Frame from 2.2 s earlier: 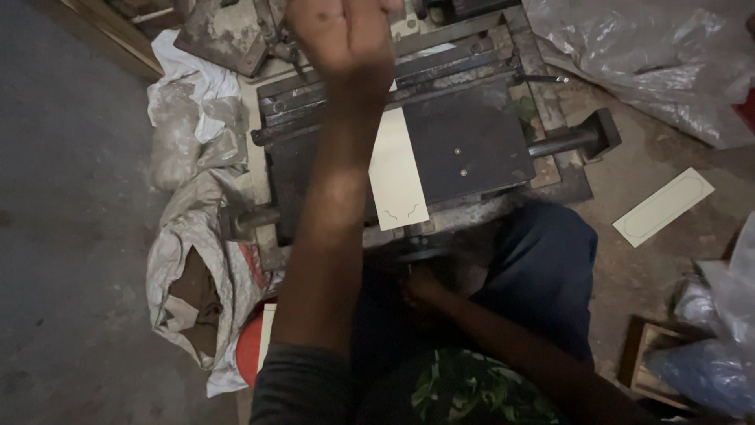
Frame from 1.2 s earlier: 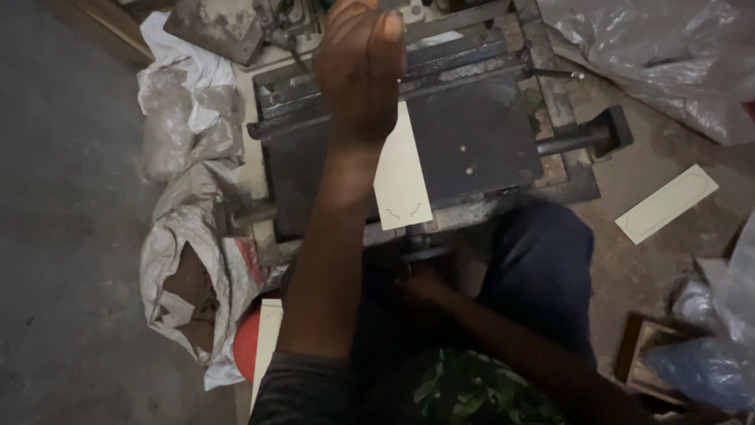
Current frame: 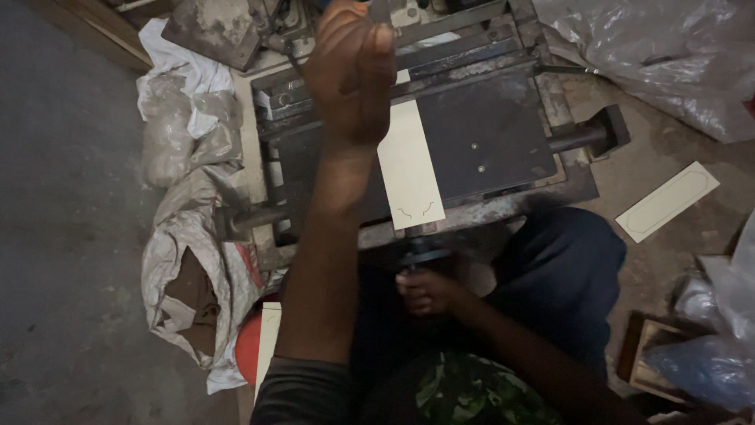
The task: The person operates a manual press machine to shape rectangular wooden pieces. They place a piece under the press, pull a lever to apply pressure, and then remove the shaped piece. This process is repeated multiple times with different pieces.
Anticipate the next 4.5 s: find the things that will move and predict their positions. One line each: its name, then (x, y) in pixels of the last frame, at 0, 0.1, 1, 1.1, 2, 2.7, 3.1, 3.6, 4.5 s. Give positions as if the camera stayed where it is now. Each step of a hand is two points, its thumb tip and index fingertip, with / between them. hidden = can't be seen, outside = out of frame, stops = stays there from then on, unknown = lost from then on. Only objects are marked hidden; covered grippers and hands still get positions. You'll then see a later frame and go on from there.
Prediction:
cream rectangular wooden piece: (407, 152) (407, 152) (407, 152) (407, 152) (392, 147) (355, 169) (338, 179) (415, 140) (405, 95)
thin metal clamp handle: (569, 70) (569, 70) (569, 70) (569, 70) (569, 9) outside outside outside outside
left hand: (375, 35)/(375, 73) (375, 35)/(377, 74) outside/(355, 37) outside/(368, 40) (428, 153)/(393, 131) (383, 193)/(367, 151) (338, 215)/(327, 185) (407, 173)/(401, 139) (385, 123)/(362, 122)
right hand: (402, 278)/(412, 288) (407, 279)/(418, 288) (420, 294)/(422, 291) (450, 270)/(448, 265) (589, 28)/(577, 64) (487, 66)/(507, 35) (495, 30)/(517, 31) (493, 34)/(519, 33) (486, 36)/outside

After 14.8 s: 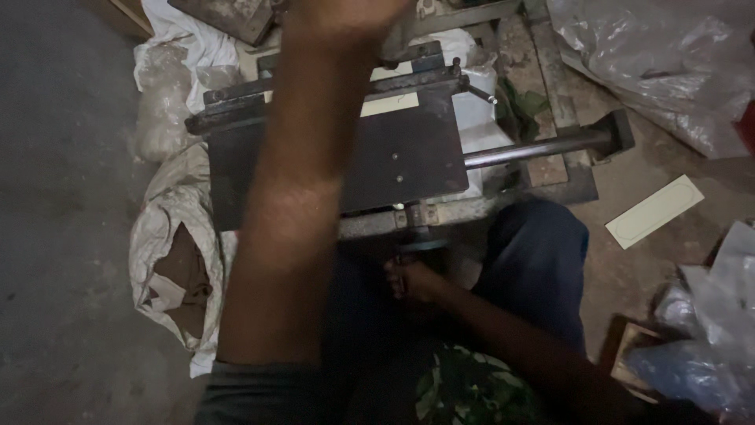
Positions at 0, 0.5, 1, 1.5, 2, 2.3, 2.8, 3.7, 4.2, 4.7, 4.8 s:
handwheel with crank handle: (422, 246) (423, 244) (422, 247) (418, 244) (429, 250) (442, 252) (428, 254) (419, 257) stops
dark sliding machine table with clamp bar: (354, 153) (335, 153) (334, 156) (332, 151) (355, 157) (364, 160) (375, 157) (410, 151) (432, 146) (444, 146) (446, 148)
right hand: (389, 266)/(392, 268) (386, 265)/(393, 268) (387, 264)/(394, 274) (381, 267)/(386, 276) (437, 272)/(444, 276) (459, 261)/(465, 268) (381, 286)/(380, 293) (380, 290)/(377, 299) (443, 266)/(441, 257) (418, 274)/(415, 273) (407, 278)/(404, 279)

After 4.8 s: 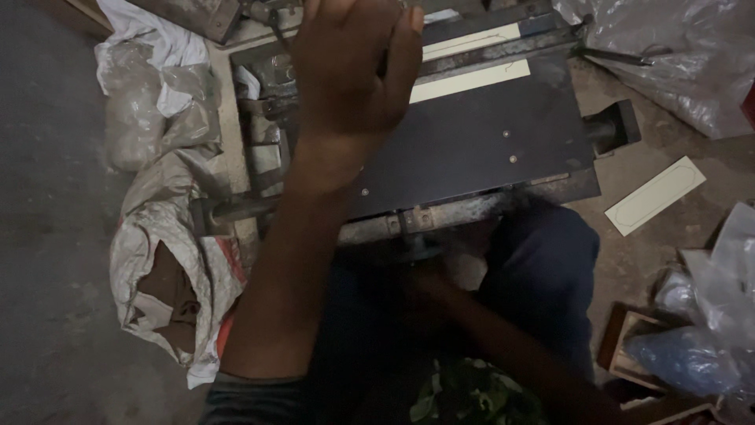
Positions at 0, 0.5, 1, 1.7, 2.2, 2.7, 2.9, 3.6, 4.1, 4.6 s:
cream rectangular wooden piece: (446, 68) (446, 68) (446, 68) (446, 68) (446, 68) (446, 68) (446, 68) (446, 68) (398, 87) (337, 193)
black press lever with knob: hidden hidden hidden hidden hidden hidden outside (322, 31) stops
thin metal clamp handle: (617, 57) (617, 57) (617, 57) (617, 57) (617, 57) (617, 57) (617, 57) (618, 0) outside (516, 0)
dark sliding machine table with clamp bar: (438, 135) (442, 136) (446, 135) (446, 134) (430, 131) (390, 150) stops
left hand: (411, 16)/(398, 28) (407, 19)/(397, 32) (409, 22)/(401, 20) (409, 12)/(404, 12) unknown
right hand: (404, 272)/(401, 272) (380, 280)/(378, 288) (373, 288)/(377, 297) (371, 290)/(378, 300) (402, 261)/(404, 266) (412, 271)/(415, 264) (536, 124)/(558, 109) (571, 12)/(552, 47) outside (490, 15)/outside

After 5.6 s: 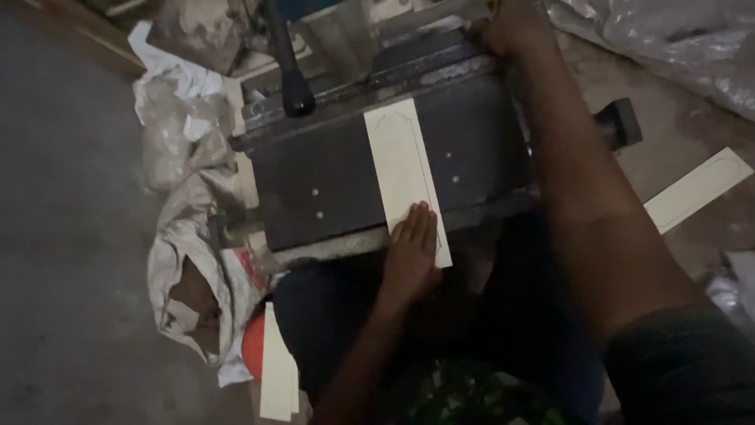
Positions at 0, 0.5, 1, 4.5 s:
cream rectangular wooden piece: (407, 184) (410, 178) (406, 144) (379, 183)
thin metal clamp handle: (495, 12) hidden hidden (506, 81)
left hand: (434, 256)/(431, 210) (432, 240)/(432, 195) (430, 217)/(432, 167) (319, 7)/(328, 37)
right hand: (475, 25)/(494, 4) (480, 26)/(495, 2) (482, 23)/(505, 5) (392, 273)/(404, 287)

